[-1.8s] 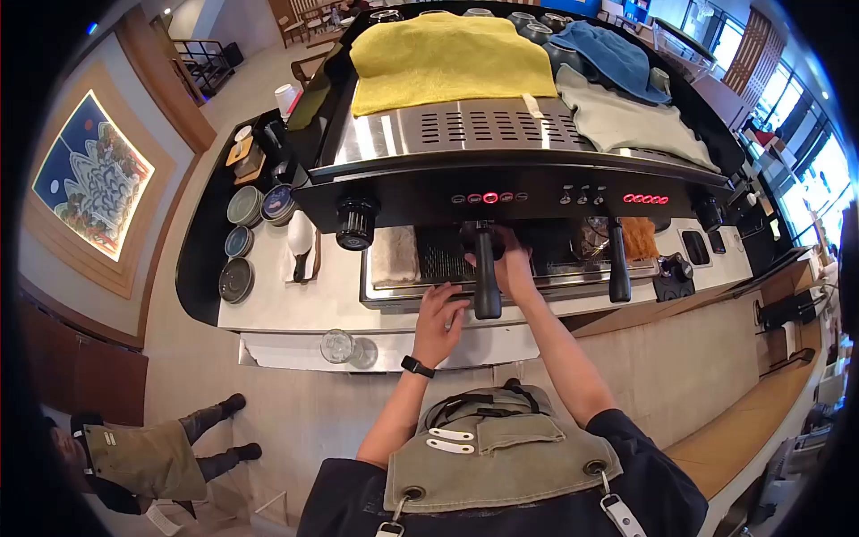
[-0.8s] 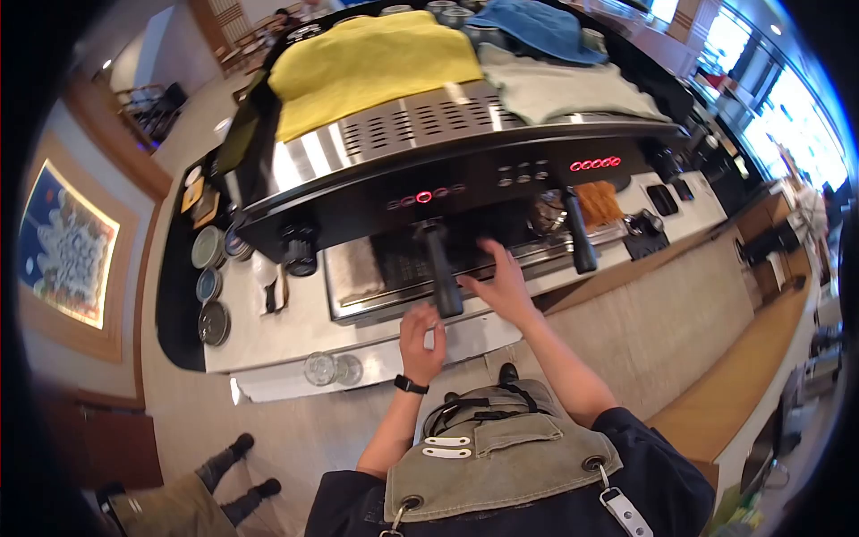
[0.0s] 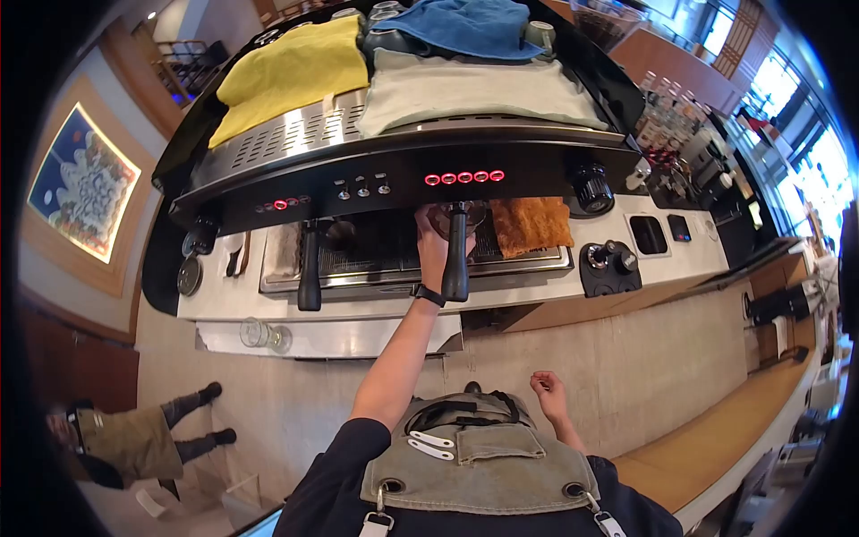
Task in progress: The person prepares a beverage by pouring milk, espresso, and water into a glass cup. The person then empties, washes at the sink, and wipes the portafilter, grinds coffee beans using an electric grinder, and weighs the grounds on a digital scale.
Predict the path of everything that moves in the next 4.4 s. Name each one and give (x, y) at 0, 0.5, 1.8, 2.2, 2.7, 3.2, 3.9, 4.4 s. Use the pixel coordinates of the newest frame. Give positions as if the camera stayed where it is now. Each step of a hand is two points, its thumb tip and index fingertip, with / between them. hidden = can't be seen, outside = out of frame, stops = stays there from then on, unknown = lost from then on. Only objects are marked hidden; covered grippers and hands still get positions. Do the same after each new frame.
glass of iced coffee: (447, 219) (403, 240) (286, 360) (288, 345) (293, 330) stops
left hand: (472, 233)/(433, 204) (429, 258)/(377, 238) (300, 363)/(268, 357) (301, 350)/(273, 342) (304, 336)/(276, 326) (296, 395)/(282, 391) outside outside
right hand: (533, 381)/(535, 376) (530, 371)/(530, 367) (428, 398)/(433, 394) (417, 400)/(421, 396) (415, 406)/(419, 402) (410, 398)/(411, 395) (304, 472)/(304, 469) outside

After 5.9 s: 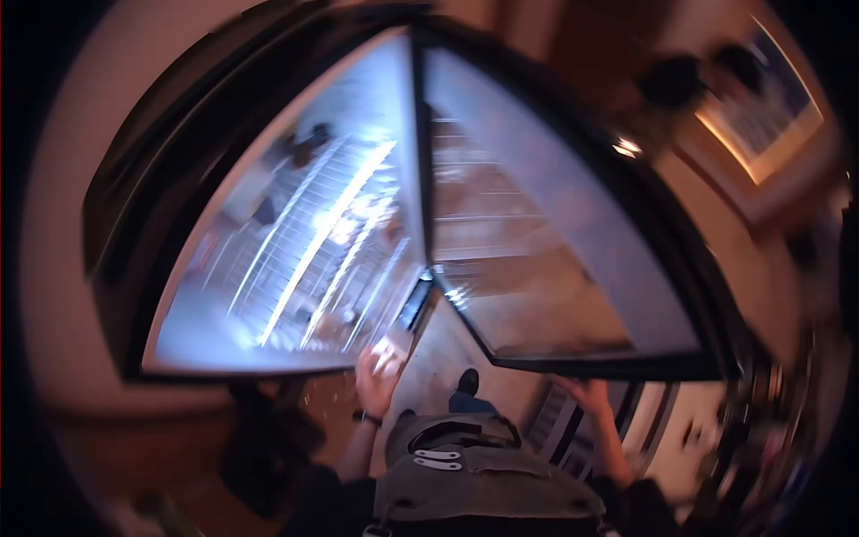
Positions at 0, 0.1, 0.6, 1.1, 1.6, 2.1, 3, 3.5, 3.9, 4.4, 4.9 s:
white milk carton: (389, 354) (392, 383) (374, 446) outside outside (634, 498) (637, 487) (639, 489) (639, 493) (647, 495) (649, 496)
glass fridge door: (557, 235) (533, 271) (377, 286) (409, 242) stops
left hand: (397, 372)/(377, 355) (396, 404)/(378, 380) (372, 455)/(374, 436) outside (607, 535)/outside (666, 476)/(652, 476) (645, 469)/(633, 471) (652, 471)/(640, 467) (652, 474)/(641, 469) (656, 476)/(644, 472) (658, 477)/(646, 476)
right hand: (555, 381)/(571, 350) (515, 405)/(524, 375) (408, 436)/(410, 418) outside/(536, 514) outside (624, 494)/(635, 508) (631, 482)/(640, 501) (635, 484)/(642, 501) (634, 488)/(642, 505) (642, 490)/(651, 506) (644, 491)/(653, 506)

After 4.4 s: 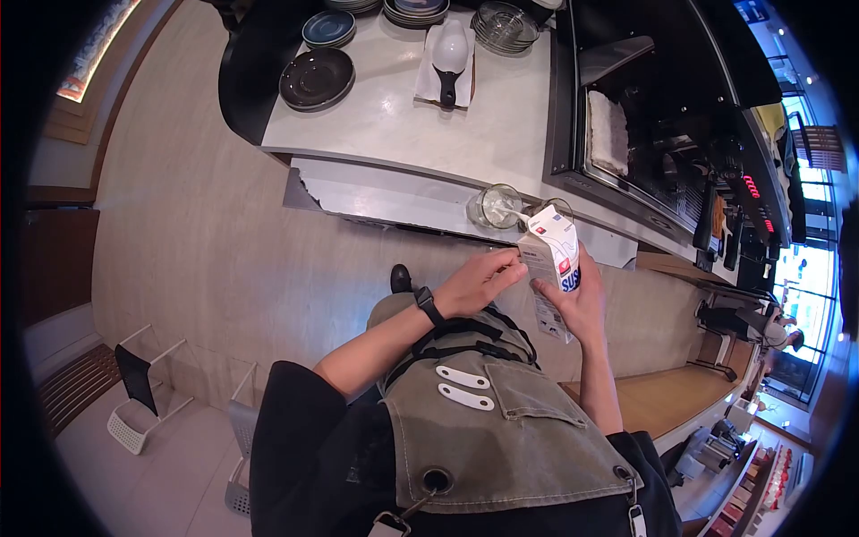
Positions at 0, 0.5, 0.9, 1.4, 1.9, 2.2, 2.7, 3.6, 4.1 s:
white milk carton: (552, 259) (556, 262) (555, 262) (549, 259) (544, 256) (565, 256) (586, 295) (514, 428) (502, 527)
small white carton cap: hidden hidden hidden hidden hidden (508, 249) (589, 309) (514, 475) (505, 531)
left hand: (522, 268)/(509, 279) (525, 273)/(517, 278) (526, 272)/(516, 278) (523, 270)/(509, 281) (512, 260)/(511, 266) (511, 263)/(513, 248) (596, 314)/(581, 304) (520, 477)/(507, 472) outside

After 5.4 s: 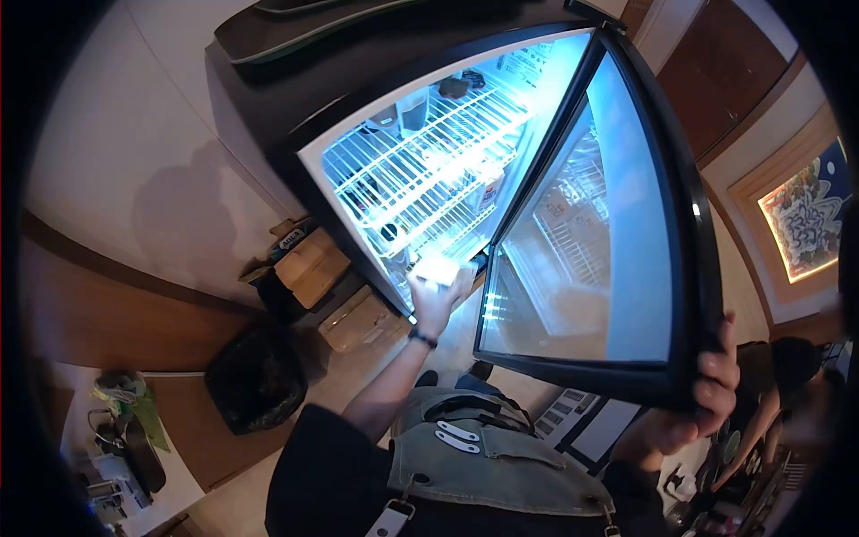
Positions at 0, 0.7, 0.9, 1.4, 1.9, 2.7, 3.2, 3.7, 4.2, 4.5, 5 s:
white milk carton: (438, 271) (460, 199) (464, 194) hidden hidden hidden hidden hidden hidden hidden hidden
glass fridge door: (597, 235) (657, 216) (659, 250) (643, 297) (508, 229) (547, 281) (547, 281) hidden hidden hidden hidden
small metal espresso cup: hidden hidden hidden hidden hidden outside outside (629, 522) (642, 510) stops
left hand: (459, 281)/(427, 265) (472, 187)/(459, 195) (477, 184)/(465, 182) (492, 374)/(497, 351) (431, 317)/(418, 315) (521, 417)/(518, 408) (588, 455)/(591, 447) (599, 404)/(598, 398) (581, 370)/(579, 366) (586, 384)/(584, 380) (578, 377)/(577, 374)
right hand: (682, 452)/(698, 381) (770, 365)/(778, 338) (773, 366)/(775, 344) (656, 447)/(686, 428) (534, 508)/(542, 502) outside outside (620, 530)/(615, 524) (634, 518)/(628, 513) (632, 514)/(626, 511) (635, 510)/(626, 510)

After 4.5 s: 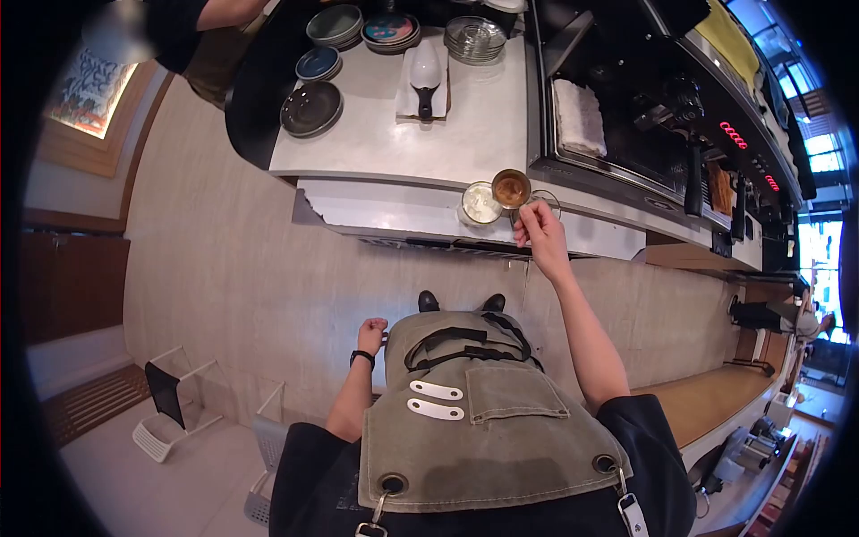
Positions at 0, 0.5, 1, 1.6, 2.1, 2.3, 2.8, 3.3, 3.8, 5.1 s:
small metal espresso cup: (510, 189) (504, 180) (489, 184) (512, 189) (497, 175) (499, 184) (503, 180) (502, 188) (495, 194) (681, 165)
left hand: (386, 321)/(383, 320) (385, 330)/(383, 328) (386, 328)/(383, 329) (388, 327)/(386, 327) (388, 330)/(385, 330) (388, 331)/(386, 331) (388, 333)/(386, 331) (385, 326)/(382, 326) (390, 318)/(389, 317) (537, 306)/(527, 299)
right hand: (523, 208)/(521, 218) (512, 200)/(516, 209) (502, 204)/(509, 212) (524, 211)/(531, 216) (509, 196)/(517, 201) (512, 208)/(520, 210) (517, 211)/(527, 211) (518, 221)/(524, 219) (508, 224)/(515, 226) (681, 156)/(675, 160)

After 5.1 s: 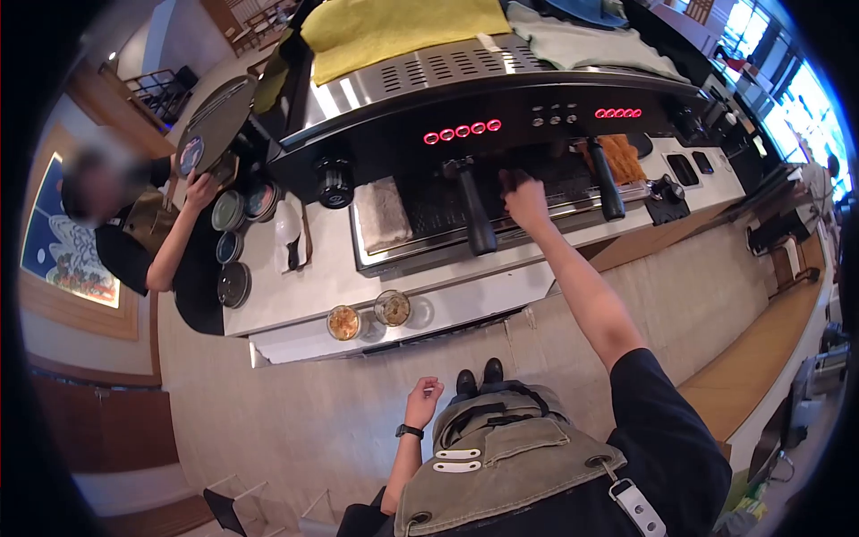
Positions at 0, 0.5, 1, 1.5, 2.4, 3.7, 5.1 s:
glass of iced coffee: (392, 309) (392, 309) (392, 309) (392, 309) (392, 309) (392, 309) (415, 319)
clear plastic water pitcher: hidden hidden (820, 397) (820, 397) hidden (745, 289) (442, 325)
left hand: (441, 385)/(436, 380) (513, 365)/(506, 358) (653, 312)/(648, 312) (725, 274)/(723, 273) (766, 262)/(765, 263) (726, 361)/(714, 363) (422, 336)/(392, 310)
right hand: (502, 173)/(506, 180) (582, 361)/(581, 353) (752, 370)/(749, 368) (829, 346)/(829, 347) unknown

